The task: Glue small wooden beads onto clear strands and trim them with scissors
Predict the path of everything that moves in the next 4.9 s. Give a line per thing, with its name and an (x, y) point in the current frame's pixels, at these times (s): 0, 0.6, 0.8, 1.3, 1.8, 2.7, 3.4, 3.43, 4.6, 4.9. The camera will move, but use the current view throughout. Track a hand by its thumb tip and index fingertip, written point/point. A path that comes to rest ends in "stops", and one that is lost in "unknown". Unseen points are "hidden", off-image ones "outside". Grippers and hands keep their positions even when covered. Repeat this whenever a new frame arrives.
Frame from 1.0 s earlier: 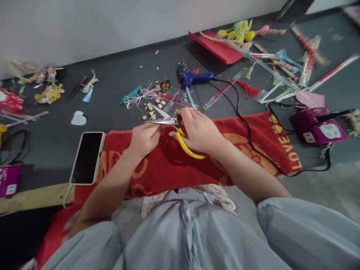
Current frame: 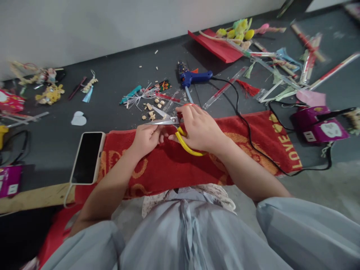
right hand: (166, 138)/(176, 113) (166, 138)/(175, 114) (166, 139)/(176, 114) (167, 140)/(175, 116) (166, 140)/(175, 116) (166, 140)/(176, 116) (166, 139)/(176, 115) (166, 139)/(176, 115) (168, 132)/(178, 118) (170, 131)/(180, 120)

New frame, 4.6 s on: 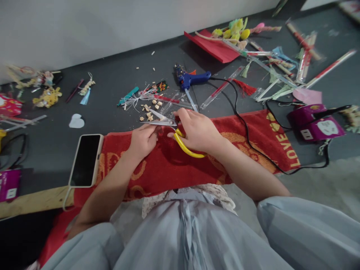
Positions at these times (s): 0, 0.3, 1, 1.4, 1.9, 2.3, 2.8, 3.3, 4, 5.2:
left hand: (154, 129)/(160, 132) (156, 126)/(157, 134) (157, 127)/(159, 136) (157, 129)/(162, 135) (155, 131)/(160, 137) (151, 134)/(158, 136) (158, 128)/(159, 138) (161, 128)/(162, 138) (157, 125)/(160, 125) (155, 124)/(157, 125)
right hand: (165, 133)/(175, 119) (167, 133)/(178, 121) (162, 139)/(174, 118) (164, 136)/(174, 119) (172, 135)/(176, 124) (169, 136)/(177, 124) (164, 139)/(174, 119) (164, 139)/(171, 116) (174, 133)/(171, 112) (170, 134)/(174, 118)

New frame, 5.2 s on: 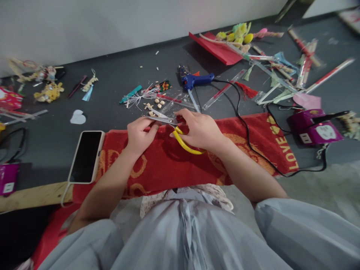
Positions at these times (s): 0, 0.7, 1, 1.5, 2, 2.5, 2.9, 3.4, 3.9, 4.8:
yellow-handled scissors: (174, 125) (174, 115) (165, 120) (148, 111) (148, 111) (147, 112) (147, 112) (148, 112) (146, 112) hidden
thin wooden stick: hidden (150, 96) (137, 102) (122, 94) (123, 94) (121, 93) (121, 93) (122, 93) (118, 94) (139, 103)
left hand: (158, 122)/(159, 123) (175, 144)/(166, 110) (182, 155)/(171, 112) (166, 135)/(151, 104) (164, 139)/(153, 109) (163, 140)/(152, 115) (162, 139)/(151, 114) (163, 140)/(154, 107) (161, 145)/(157, 105) (137, 108)/(138, 104)
right hand: (173, 133)/(176, 117) (164, 120)/(171, 108) (154, 127)/(163, 113) (136, 116)/(147, 106) (141, 115)/(146, 106) (139, 117)/(144, 106) (139, 116)/(145, 106) (137, 114)/(146, 106) (132, 119)/(145, 105) unknown

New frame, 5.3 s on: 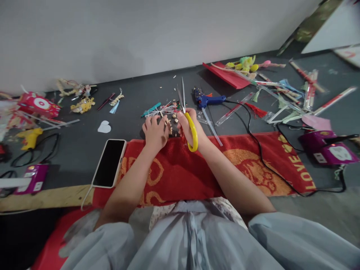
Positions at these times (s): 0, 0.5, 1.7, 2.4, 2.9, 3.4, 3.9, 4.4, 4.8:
yellow-handled scissors: hidden (185, 115) (177, 127) (179, 126) (180, 126) (178, 127) (176, 128) (177, 128) (180, 121)
thin wooden stick: hidden hidden (155, 110) (162, 119) (163, 119) (162, 117) (161, 120) (161, 120) (161, 107)
left hand: (168, 124)/(167, 116) (168, 124)/(165, 122) (154, 119)/(146, 116) (161, 123)/(153, 120) (162, 123)/(152, 121) (163, 122)/(159, 119) (161, 122)/(162, 123) (163, 123)/(162, 122) (184, 144)/(172, 125)

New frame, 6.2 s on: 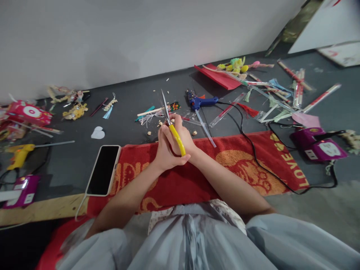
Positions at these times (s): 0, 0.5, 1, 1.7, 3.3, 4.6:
thin wooden stick: (152, 112) (151, 112) (155, 114) (152, 126) hidden (151, 111)
left hand: (189, 158)/(167, 125) (189, 159)/(167, 124) (164, 137)/(157, 123) (153, 126)/(155, 125) (163, 137)/(158, 121) (190, 159)/(166, 124)
right hand: (162, 126)/(166, 120) (161, 126)/(167, 120) (167, 123)/(177, 114) (161, 134)/(170, 117) unknown

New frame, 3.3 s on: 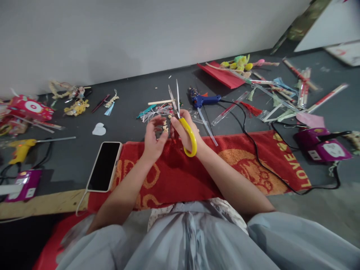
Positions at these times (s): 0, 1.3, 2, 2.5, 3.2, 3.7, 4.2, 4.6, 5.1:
yellow-handled scissors: hidden (172, 122) (175, 123) (171, 128) (172, 129) (172, 131) (176, 124) stops
thin wooden stick: hidden (153, 107) (156, 115) (155, 125) (156, 124) (158, 123) (157, 115) (156, 108) (154, 109)
left hand: (165, 134)/(160, 118) (191, 157)/(168, 122) (159, 128)/(154, 117) (154, 124)/(157, 123) (155, 125)/(159, 127) (157, 125)/(160, 129) (153, 125)/(142, 112) (186, 159)/(172, 122) (193, 159)/(171, 122)

